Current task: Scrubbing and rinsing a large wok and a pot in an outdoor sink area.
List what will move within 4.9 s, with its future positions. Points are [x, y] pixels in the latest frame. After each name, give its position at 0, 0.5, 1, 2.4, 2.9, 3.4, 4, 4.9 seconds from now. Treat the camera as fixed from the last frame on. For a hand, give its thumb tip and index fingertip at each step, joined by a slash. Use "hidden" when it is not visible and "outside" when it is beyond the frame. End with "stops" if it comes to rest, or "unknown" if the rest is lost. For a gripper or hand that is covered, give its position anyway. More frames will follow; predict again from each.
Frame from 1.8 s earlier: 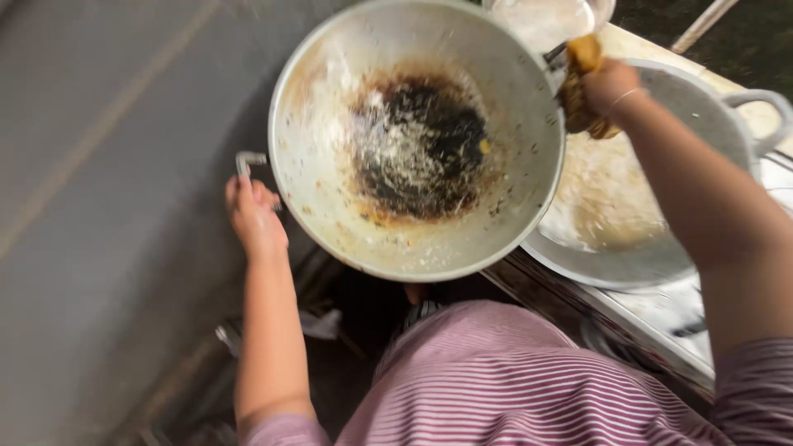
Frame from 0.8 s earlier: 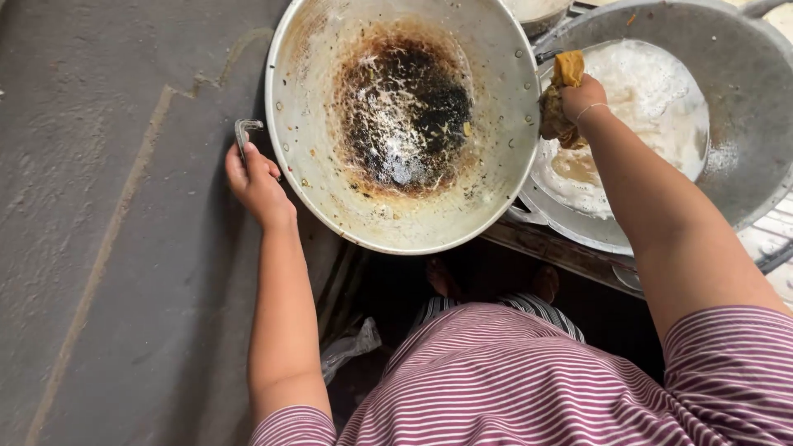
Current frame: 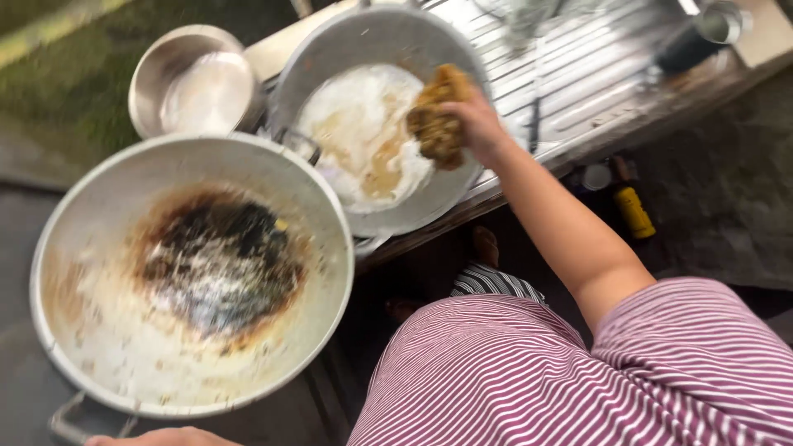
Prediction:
large aluminium wok with burnt centre: [226, 253] [219, 259] [219, 259] [219, 259] [219, 259] [219, 259] [220, 265] [220, 271]
yellow-brown scrubbing cloth: [439, 116] outside [670, 45] outside [491, 83] [281, 264] [151, 394] [310, 328]
right hand: [435, 107]/[445, 78] [789, 3]/outside [671, 58]/[667, 58] outside [512, 58]/[486, 44] [297, 257]/[271, 251] [156, 404]/[155, 390] [315, 342]/[302, 341]

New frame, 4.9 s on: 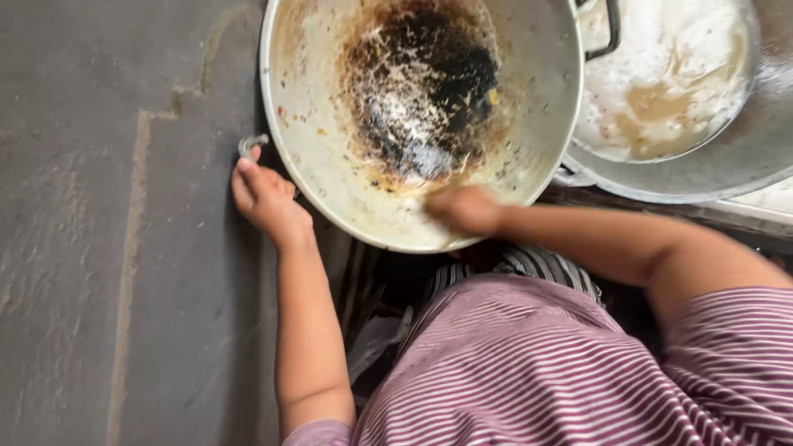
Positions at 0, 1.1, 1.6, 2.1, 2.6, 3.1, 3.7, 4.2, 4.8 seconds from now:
large aluminium wok with burnt centre: [421, 93] [436, 81] [439, 72] [441, 72] [439, 74] [437, 76] [432, 79] [434, 78] [428, 87]
yellow-brown scrubbing cloth: [441, 202] [275, 115] [262, 62] [280, 57] [358, 76] [363, 59] [490, 124] [435, 214] [435, 145]
right hand: [439, 217]/[426, 207] [287, 128]/[280, 109] [284, 94]/[276, 69] [300, 105]/[269, 47] [353, 93]/[346, 94] [376, 57]/[371, 36] [467, 162]/[459, 152] [455, 240]/[428, 218] [425, 162]/[426, 161]

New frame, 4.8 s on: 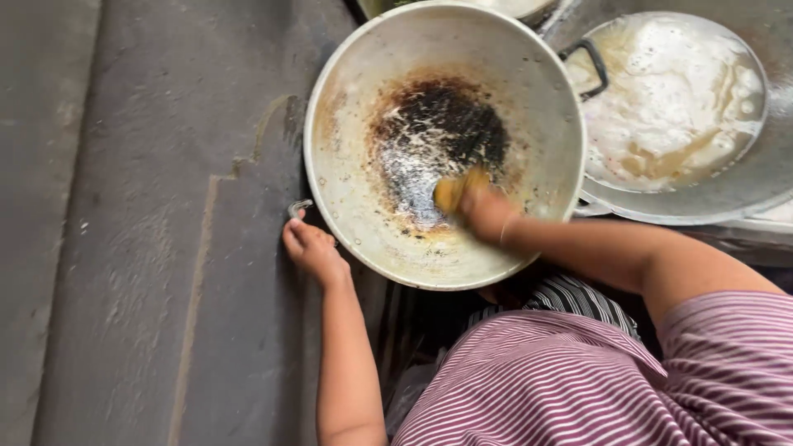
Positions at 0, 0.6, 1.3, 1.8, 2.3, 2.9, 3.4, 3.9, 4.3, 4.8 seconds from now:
yellow-brown scrubbing cloth: [457, 193] [469, 121] [472, 63] [398, 71] [396, 253] [350, 231] [610, 3] [501, 167] [428, 284] [445, 238]
right hand: [448, 208]/[452, 208] [474, 142]/[482, 141] [495, 79]/[514, 38] [425, 105]/[406, 72] [412, 274]/[386, 253] [361, 259]/[346, 235] [616, 43]/[605, 22] [519, 167]/[519, 157] [442, 283]/[421, 260] [462, 257]/[448, 240]

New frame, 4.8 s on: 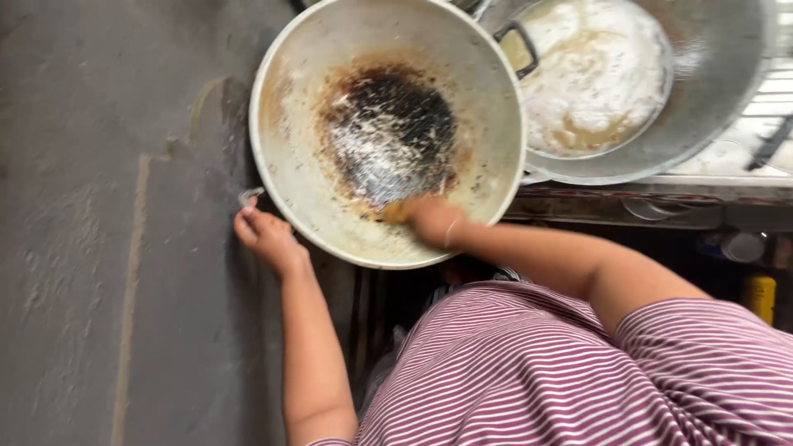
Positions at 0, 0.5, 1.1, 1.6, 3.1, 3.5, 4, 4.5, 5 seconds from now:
large aluminium wok with burnt centre: [389, 131] [393, 138] [391, 143] [384, 138] [370, 145] [366, 140] outside outside outside
yellow-brown scrubbing cloth: [398, 213] [582, 67] [535, 55] [527, 60] outside stops
left hand: [247, 210]/[254, 200] [248, 209]/[258, 200] [250, 206]/[254, 201] [244, 217]/[242, 218] [230, 216]/[246, 218] [210, 209]/[224, 201] [279, 25]/outside [412, 5]/outside outside
right hand: [419, 235]/[404, 220] [578, 75]/[562, 66] [526, 62]/[532, 58] [520, 66]/[518, 69] [577, 68]/[569, 37] [486, 54]/[487, 49] outside outside outside

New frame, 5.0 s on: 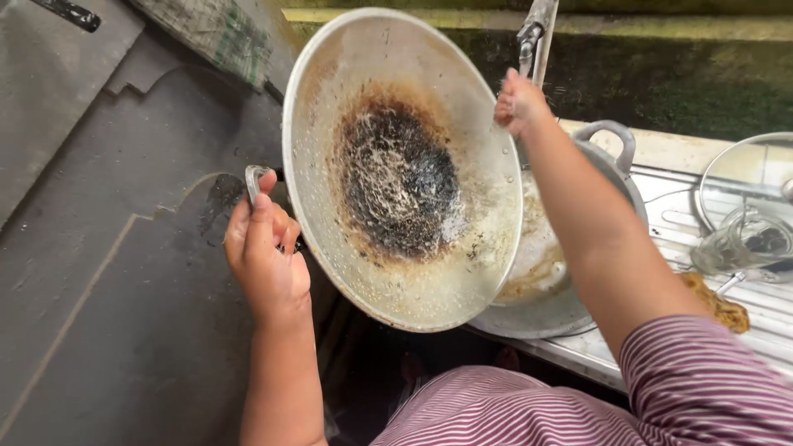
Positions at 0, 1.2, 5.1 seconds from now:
large aluminium wok with burnt centre: [401, 172] [448, 239] [785, 168]
left hand: [257, 197]/[272, 176] [259, 222]/[279, 218] [537, 121]/[546, 135]
right hand: [510, 67]/[512, 91] [599, 160]/[589, 153] unknown

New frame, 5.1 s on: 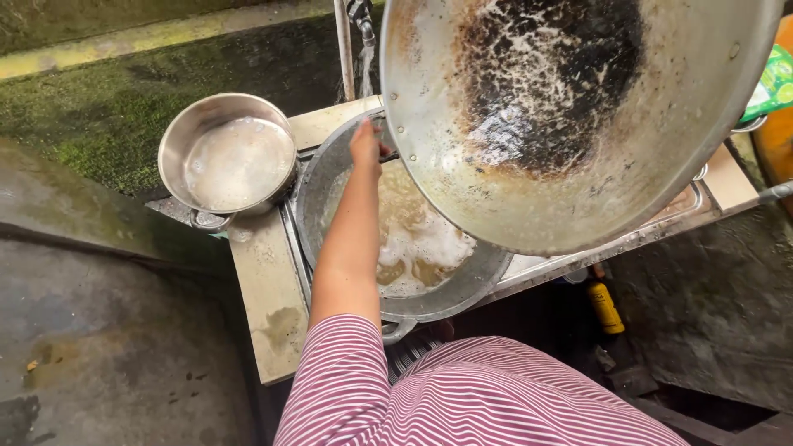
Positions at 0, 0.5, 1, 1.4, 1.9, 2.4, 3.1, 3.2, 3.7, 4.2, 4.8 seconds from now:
large aluminium wok with burnt centre: [564, 81] [552, 71] [507, 122] [431, 185] [376, 201] [360, 175] [376, 172] [377, 171] [376, 163] [381, 170] [385, 161]
left hand: [364, 118]/[378, 128] [346, 100]/[360, 117] [305, 140]/[321, 147] [229, 228]/[249, 236] [200, 289]/[223, 291] [230, 262]/[244, 261] [251, 252]/[265, 252] [254, 248]/[268, 248] [262, 249]/[274, 247] [264, 253]/[279, 254] [281, 248]/[292, 244]

